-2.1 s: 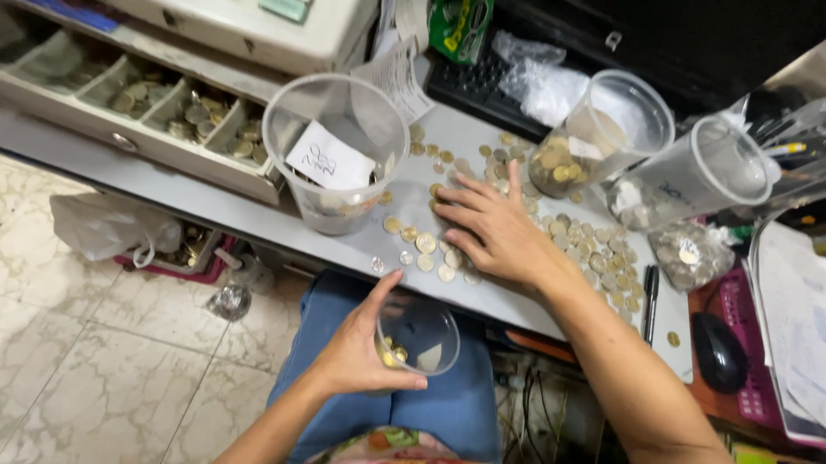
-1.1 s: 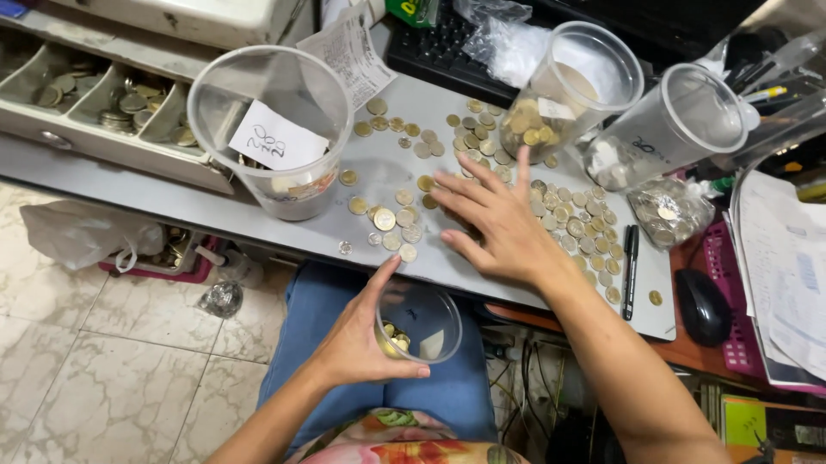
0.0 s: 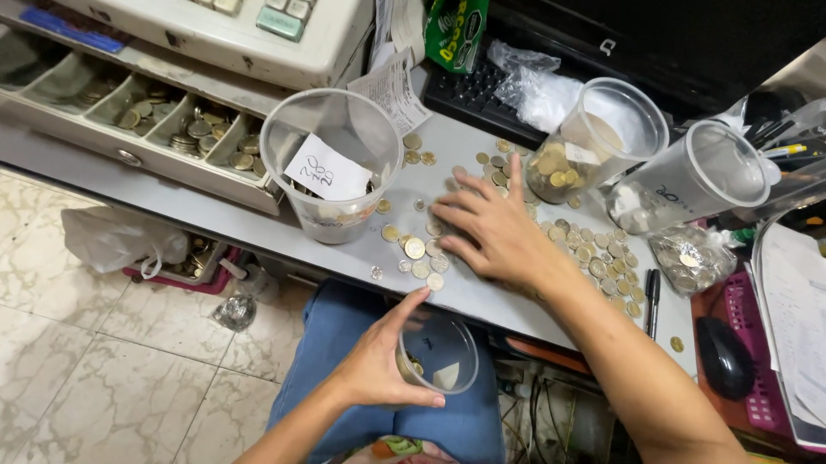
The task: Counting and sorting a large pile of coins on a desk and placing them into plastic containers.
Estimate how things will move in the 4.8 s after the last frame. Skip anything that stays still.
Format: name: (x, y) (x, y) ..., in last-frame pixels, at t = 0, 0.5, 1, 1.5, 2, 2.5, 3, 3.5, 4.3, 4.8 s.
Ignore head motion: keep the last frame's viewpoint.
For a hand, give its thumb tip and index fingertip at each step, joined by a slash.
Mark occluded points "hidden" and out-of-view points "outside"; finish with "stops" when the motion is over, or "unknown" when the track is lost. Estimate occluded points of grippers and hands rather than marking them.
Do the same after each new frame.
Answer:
right hand: (437, 240)/(429, 207) (471, 299)/(456, 281) (439, 209)/(428, 176) (473, 341)/(460, 313) (460, 213)/(475, 173) (488, 273)/(487, 226) (502, 210)/(484, 185) (514, 238)/(491, 216) (473, 243)/(457, 209) (465, 246)/(458, 226)

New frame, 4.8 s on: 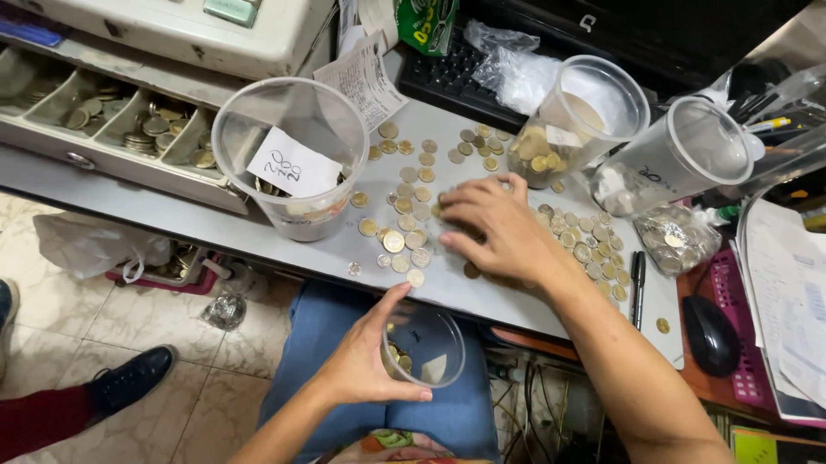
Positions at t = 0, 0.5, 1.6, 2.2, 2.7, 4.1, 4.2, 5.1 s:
right hand: (440, 237)/(435, 216) (449, 312)/(441, 304) (471, 202)/(471, 176) (452, 216)/(452, 200) (449, 299)/(440, 296) (479, 240)/(443, 223) (476, 260)/(441, 246) (507, 293)/(502, 257)

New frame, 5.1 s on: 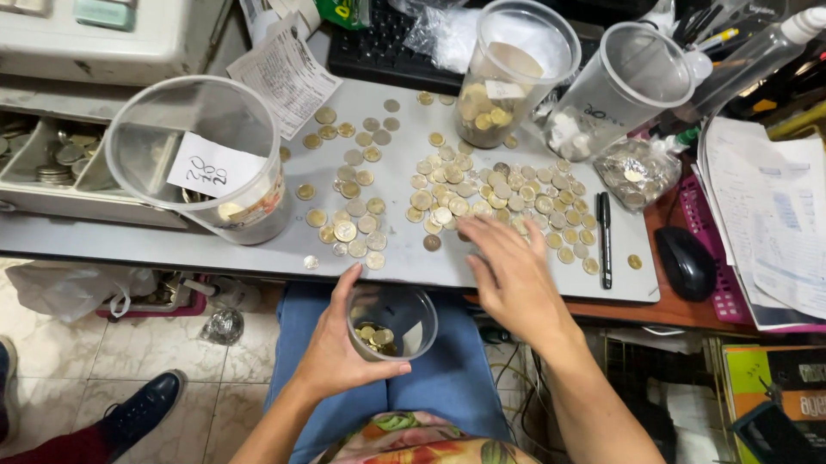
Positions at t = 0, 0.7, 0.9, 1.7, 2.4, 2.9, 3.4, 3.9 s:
clear plastic cup: (392, 321) (391, 323) (392, 324) (404, 199) (370, 33) (399, 87) (400, 99) (416, 79)
black marker pen: (604, 240) (604, 240) (604, 240) (606, 223) (653, 241) (714, 190) (648, 199) (647, 18)
black marker cap: (603, 209) (603, 209) (603, 209) (604, 208) (655, 197) (673, 133) (592, 173) outside
left hand: (408, 368)/(360, 263) (407, 368)/(361, 268) (408, 370)/(361, 265) (451, 267)/(364, 138) (420, 24)/outside (427, 127)/(371, 86) (435, 146)/(375, 107) (453, 137)/(375, 56)
right hand: (469, 260)/(457, 225) (423, 297)/(405, 257) (441, 291)/(459, 233) (593, 233)/(616, 206) (659, 242)/(635, 214) (678, 169)/(676, 156) (583, 193)/(585, 168) (618, 19)/(621, 22)

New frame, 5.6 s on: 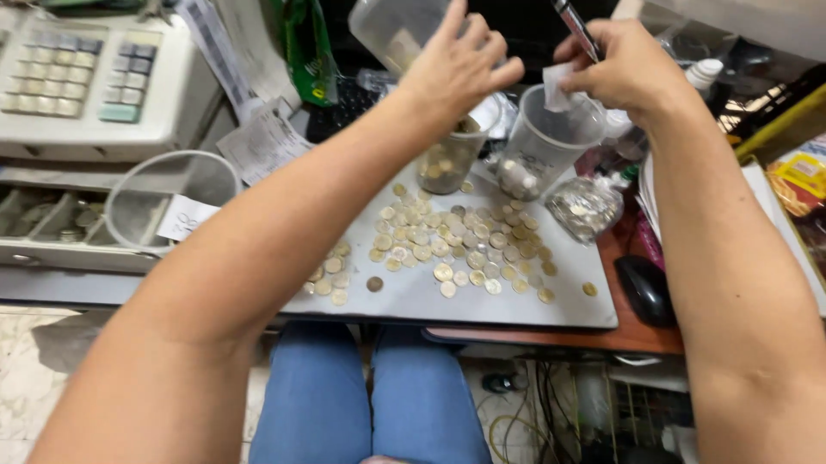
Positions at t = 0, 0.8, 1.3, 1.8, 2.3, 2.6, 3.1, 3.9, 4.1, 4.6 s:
clear plastic cup: (403, 39) (334, 120) (298, 179) stops
black marker pen: (578, 28) (458, 244) (478, 240) (514, 245) (482, 260) (475, 271) (462, 276) (464, 278) stops
small white paper slip: (558, 86) (397, 273) (396, 270) (395, 266) (407, 271) (411, 274) (412, 277) stops
black marker cap: hidden hidden (435, 248) (442, 299) (417, 309) stops
left hand: (469, 94)/(513, 63) (384, 119)/(291, 79) (435, 249)/(424, 219) (441, 308)/(432, 294) (417, 316)/(413, 300) stops
right hand: (557, 88)/(558, 62) (440, 246)/(431, 241) (459, 228)/(462, 232) (496, 237)/(491, 240) (455, 242)/(451, 228) (439, 270)/(443, 261) (427, 278)/(430, 273) (429, 278)/(433, 276) (430, 275)/(432, 273) (432, 269)/(436, 261)

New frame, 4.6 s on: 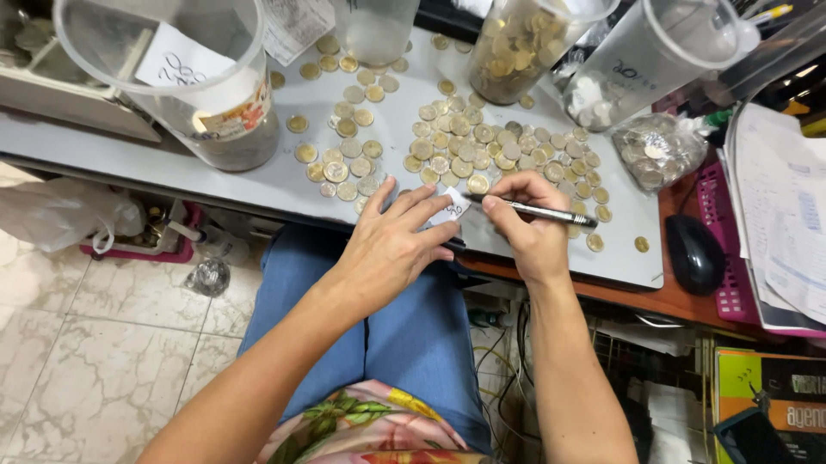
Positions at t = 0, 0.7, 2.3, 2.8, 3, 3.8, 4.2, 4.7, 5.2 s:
black marker pen: (532, 210) (531, 231) (642, 222) stops
small white paper slip: (453, 205) (500, 29) stops
black marker cap: (454, 245) (465, 226) (663, 204) stops
handful of coins: hidden hidden hidden hidden (491, 309) (482, 324) (461, 317) stops
left hand: (454, 254)/(457, 228) (468, 239)/(473, 220) outside (498, 297)/(520, 326) (496, 305)/(512, 316) (494, 304)/(513, 312) (477, 293)/(491, 302) (474, 300)/(490, 308) (480, 298)/(498, 312)
right hand: (482, 197)/(486, 189) (469, 233)/(474, 214) (652, 255)/(651, 223) (547, 316)/(548, 284) (546, 295)/(560, 257) (525, 319)/(538, 269) (498, 296)/(510, 241) (517, 272)/(548, 211) (535, 281)/(550, 228)

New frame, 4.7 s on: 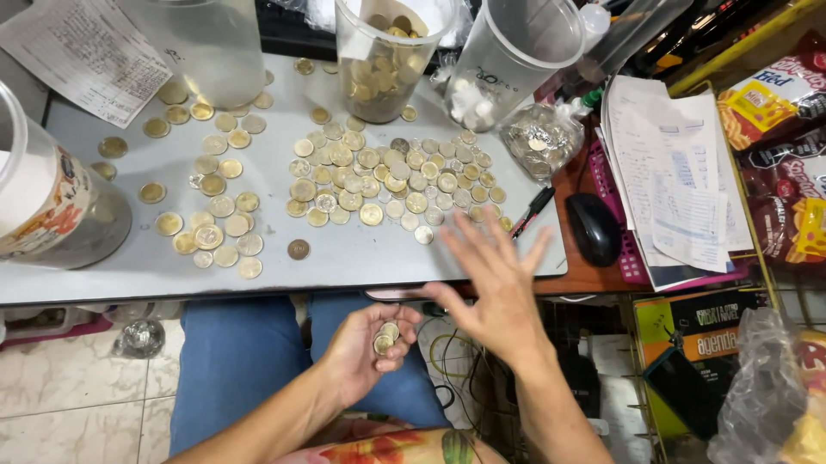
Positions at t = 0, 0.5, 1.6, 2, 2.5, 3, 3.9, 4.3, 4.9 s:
handful of coins: (386, 339) (391, 342) (390, 342) (388, 338) (383, 338) (385, 340) (362, 332) (331, 330) (327, 327)
left hand: (399, 315)/(416, 320) (404, 312)/(425, 321) (404, 314)/(426, 322) (403, 315)/(421, 320) (399, 318)/(409, 320) (401, 319)/(415, 325) (375, 309)/(392, 318) (339, 300)/(367, 303) (335, 297)/(351, 298)
right hand: (423, 290)/(439, 225) (436, 301)/(447, 239) (442, 279)/(448, 241) (454, 248)/(475, 199) (467, 228)/(490, 173) (432, 297)/(441, 224) (412, 276)/(413, 239) (370, 316)/(379, 262) (326, 301)/(325, 218)

